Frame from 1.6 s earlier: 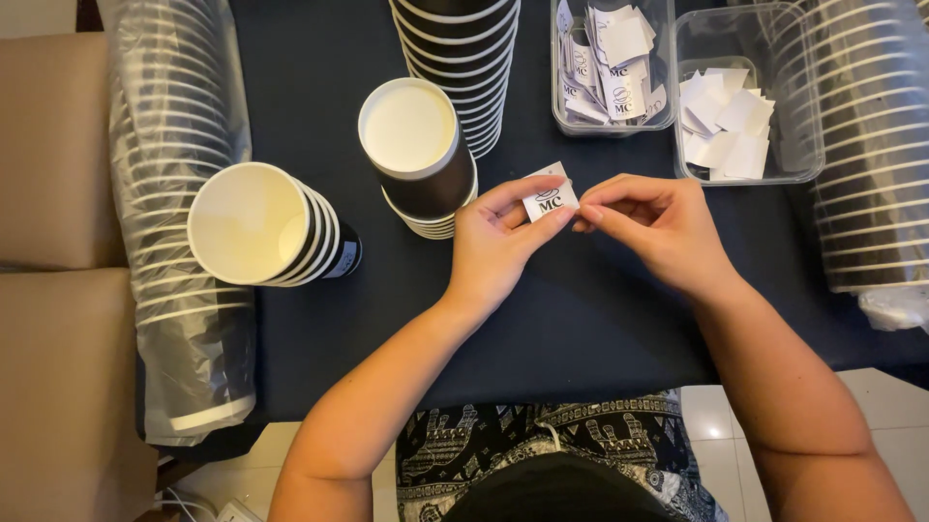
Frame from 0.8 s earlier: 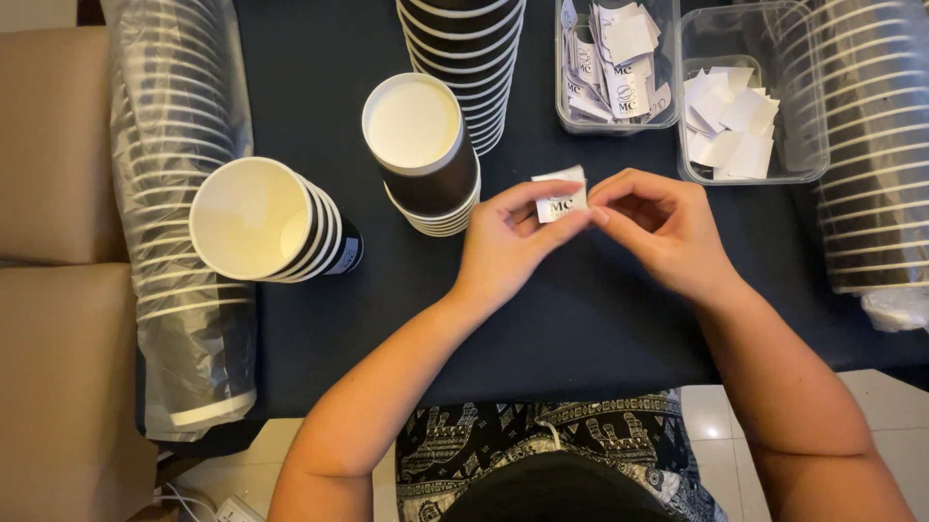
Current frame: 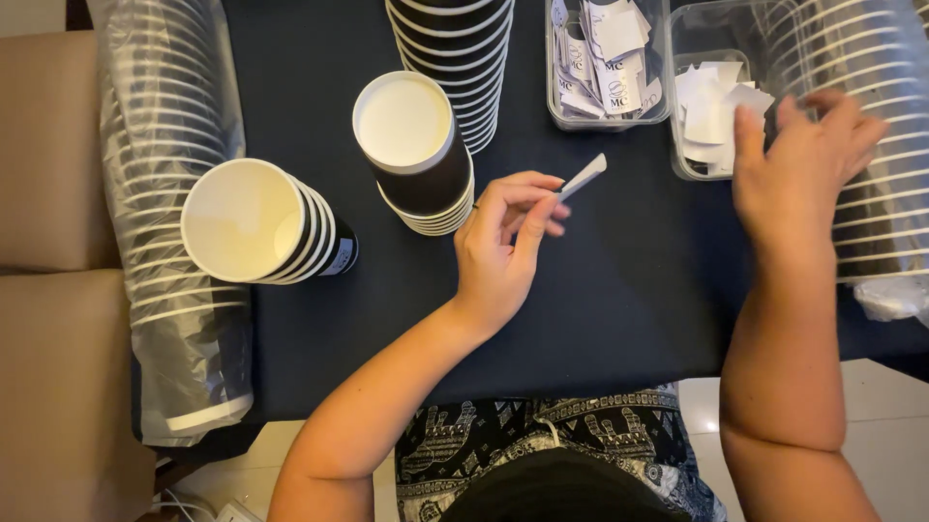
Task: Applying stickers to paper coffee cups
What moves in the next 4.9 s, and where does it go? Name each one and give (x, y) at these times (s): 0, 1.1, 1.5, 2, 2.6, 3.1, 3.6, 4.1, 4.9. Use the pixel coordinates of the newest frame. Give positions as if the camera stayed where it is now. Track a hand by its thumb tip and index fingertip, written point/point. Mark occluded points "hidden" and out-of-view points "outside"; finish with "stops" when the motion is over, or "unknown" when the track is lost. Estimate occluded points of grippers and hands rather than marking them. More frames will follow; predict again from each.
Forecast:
white MC logo sticker: (582, 177) (353, 108) (468, 74) outside (735, 43) (726, 87) (631, 177) (605, 211) (569, 238)
black paper cup: (412, 145) (411, 157) (479, 160) (579, 134) (675, 45) (557, 144) (521, 204) (547, 214) (548, 230)
short stack of upside-down black paper cups: (424, 191) (417, 196) (463, 189) (513, 197) (413, 206) stops
left hand: (550, 205)/(550, 201) (424, 198)/(391, 208) (480, 183)/(418, 158) (545, 224)/(464, 142) (475, 198)/(401, 210) (525, 238)/(551, 195) (528, 219)/(515, 175) (531, 189)/(528, 172) (529, 191)/(526, 185)
right hand: (745, 111)/(770, 110) (384, 205)/(385, 115) (426, 175)/(491, 87) (534, 162)/outside outside (569, 165)/(741, 95) (570, 231)/(646, 178) (616, 191)/(619, 199) (565, 227)/(574, 227)

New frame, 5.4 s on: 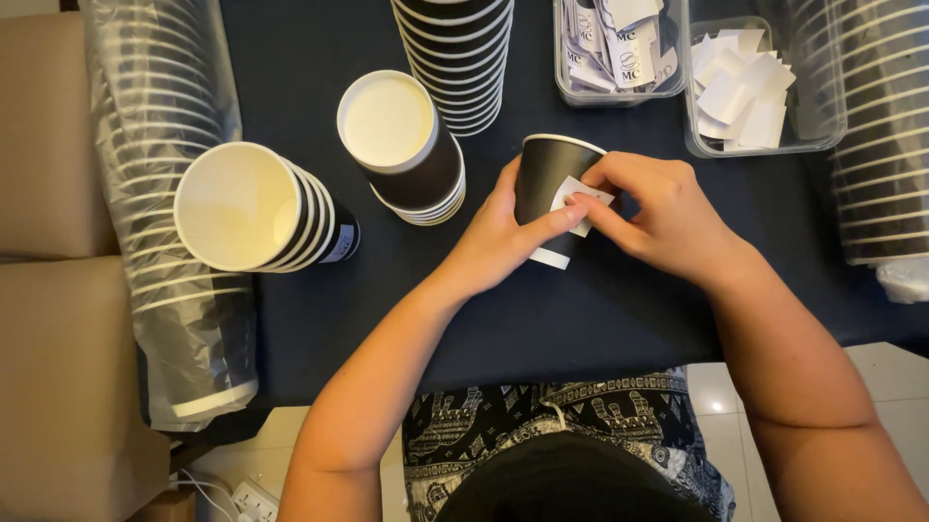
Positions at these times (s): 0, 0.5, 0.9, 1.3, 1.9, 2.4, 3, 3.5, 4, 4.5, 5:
white MC logo sticker: (579, 206) (580, 205) (577, 210) (569, 199) (598, 231) hidden hidden hidden hidden hidden hidden
black paper cup: (556, 200) (558, 196) (566, 202) (565, 196) (587, 212) (89, 281) (225, 209) stops
white MC logo sticker: hidden hidden hidden hidden hidden hidden hidden hidden (640, 41) (572, 157) (542, 178)
left hand: (594, 213)/(541, 149) (571, 214)/(550, 148) (565, 216)/(558, 148) (547, 183)/(559, 160) (593, 230)/(539, 133) (327, 204)/(110, 244) (469, 240)/(374, 330) (607, 45)/(622, 25) (641, 27)/(622, 48) (576, 162)/(582, 123) (560, 197)/(558, 173)
right hand: (574, 200)/(588, 194) (567, 197)/(587, 185) (580, 189)/(639, 173) (579, 196)/(626, 181) (691, 114)/(705, 126) (687, 84)/(683, 101) (721, 63)/(718, 53) (758, 79)/(771, 62) (722, 75)/(724, 69) (575, 179)/(589, 153) (572, 194)/(573, 188)

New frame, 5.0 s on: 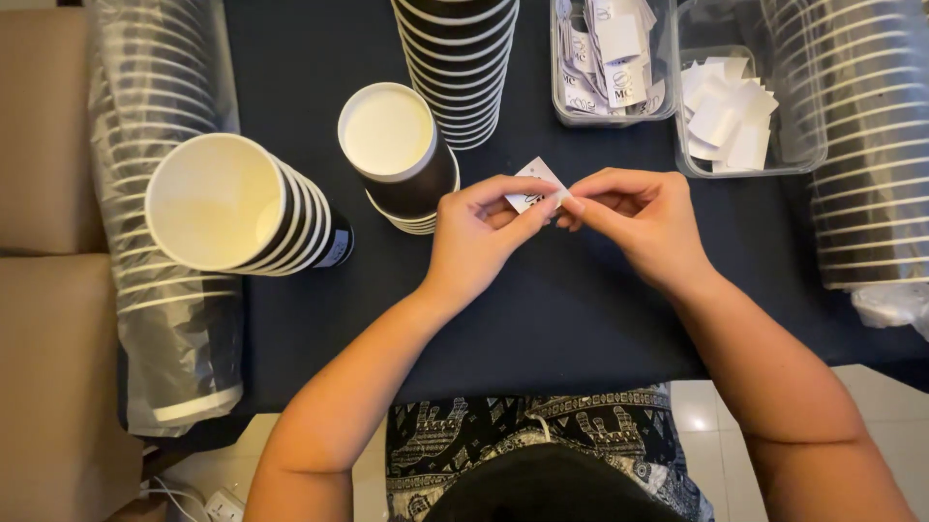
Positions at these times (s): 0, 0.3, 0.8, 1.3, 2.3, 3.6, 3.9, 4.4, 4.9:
white MC logo sticker: (537, 188) (536, 194) (536, 197) (538, 200) (534, 199) (535, 193) (545, 198) (548, 190) (586, 189)
white sticker backing paper: hidden hidden hidden hidden hidden hidden hidden (568, 204) (763, 87)
left hand: (554, 207)/(552, 184) (557, 211)/(551, 189) (561, 216)/(552, 195) (562, 219)/(553, 196) (562, 221)/(553, 197) (560, 214)/(544, 205) (570, 221)/(547, 220) (552, 207)/(544, 215) (549, 224)/(550, 214)
right hand: (565, 205)/(567, 200) (574, 207)/(571, 208) (573, 212)/(568, 216) (575, 213)/(569, 220) (571, 212)/(565, 219) (566, 209)/(564, 210) (568, 209)/(567, 211) (591, 197)/(591, 198) (777, 100)/(782, 127)

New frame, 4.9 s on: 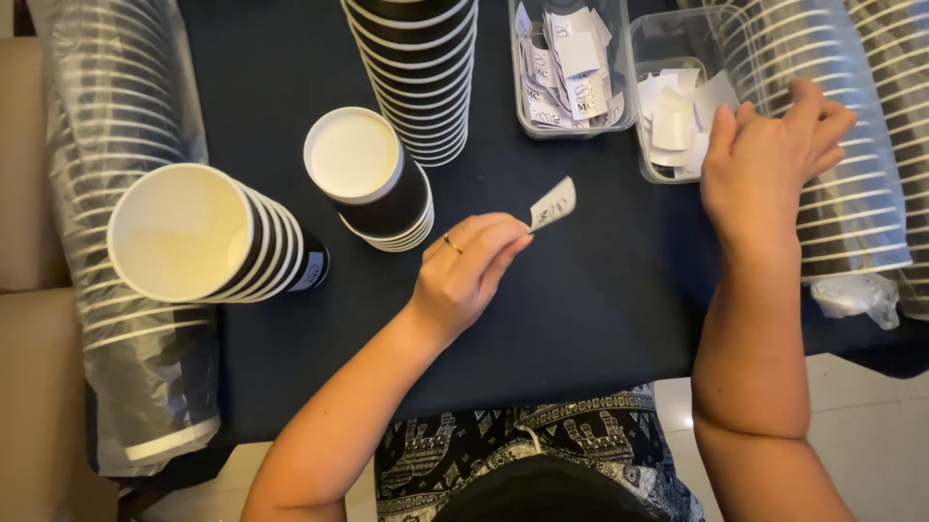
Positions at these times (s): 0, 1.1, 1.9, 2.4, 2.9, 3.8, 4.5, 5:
short stack of upside-down black paper cups: (382, 207) (382, 207) (516, 240) (506, 236) (417, 207) stops
white MC logo sticker: (553, 203) (407, 163) (597, 105) (728, 35) (898, 64) (657, 181) (551, 258) (548, 258)
black paper cup: (366, 173) (366, 173) (538, 210) (565, 202) (624, 108) (530, 232) (531, 245) (531, 248)
left hand: (521, 238)/(521, 228) (509, 355)/(495, 336) (556, 267)/(489, 179) (535, 273)/(496, 165) (514, 233)/(438, 251) (531, 242)/(525, 197) (498, 208)/(513, 243) (511, 216)/(521, 221)
right hand: (728, 110)/(735, 134) (417, 225)/(418, 152) (495, 203)/(618, 113) (557, 230)/(790, 62) (653, 166)/(816, 81) (603, 256)/(702, 187) (552, 249)/(565, 250) (551, 250)/(564, 249)

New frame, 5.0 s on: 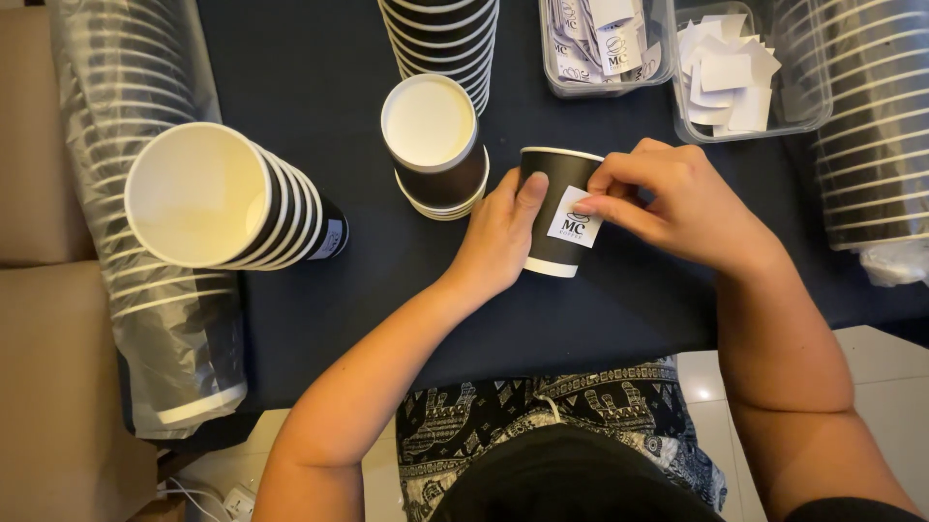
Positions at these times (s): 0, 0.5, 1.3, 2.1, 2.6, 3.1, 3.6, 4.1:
white MC logo sticker: (578, 218) (577, 217) (578, 212) (598, 190) (644, 184) (576, 212) (574, 214) (580, 202)
left hand: (539, 173)/(547, 181) (555, 179)/(548, 182) (541, 165)/(544, 201) (542, 166)/(541, 205) (529, 159)/(525, 212) (533, 160)/(534, 210) (534, 168)/(538, 205) (577, 217)/(563, 169)
right hand: (582, 209)/(595, 208) (580, 208)/(599, 206) (583, 206)/(605, 198) (613, 179)/(624, 173) (656, 160)/(665, 162) (580, 203)/(599, 202) (573, 206)/(603, 205) (570, 187)/(611, 184)

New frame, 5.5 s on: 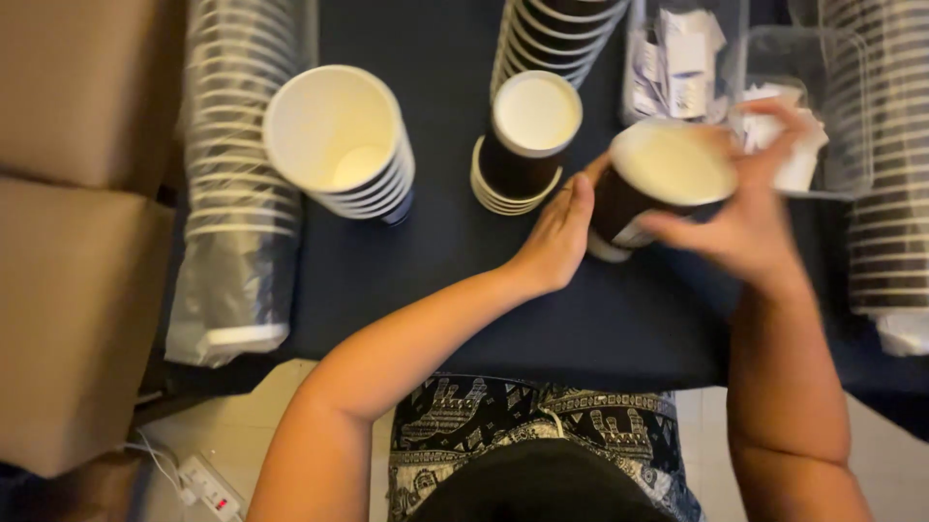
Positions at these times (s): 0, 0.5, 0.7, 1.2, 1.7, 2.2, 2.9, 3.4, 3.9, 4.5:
black paper cup: (653, 186) (344, 71) (328, 124) stops
white MC logo sticker: hidden hidden hidden (689, 93) (695, 115) (598, 172) (601, 175) stops
left hand: (585, 177)/(616, 144) (589, 175)/(622, 181) (597, 180)/(627, 192) (597, 182)/(626, 195) (622, 197)/(622, 172) (604, 192)/(604, 163) (617, 193)/(604, 158) stops
right hand: (650, 216)/(720, 119) (336, 178)/outside (350, 223)/outside (675, 122)/(683, 78) (694, 143)/(693, 87) (640, 206)/(641, 179) (631, 200)/(628, 194) stops

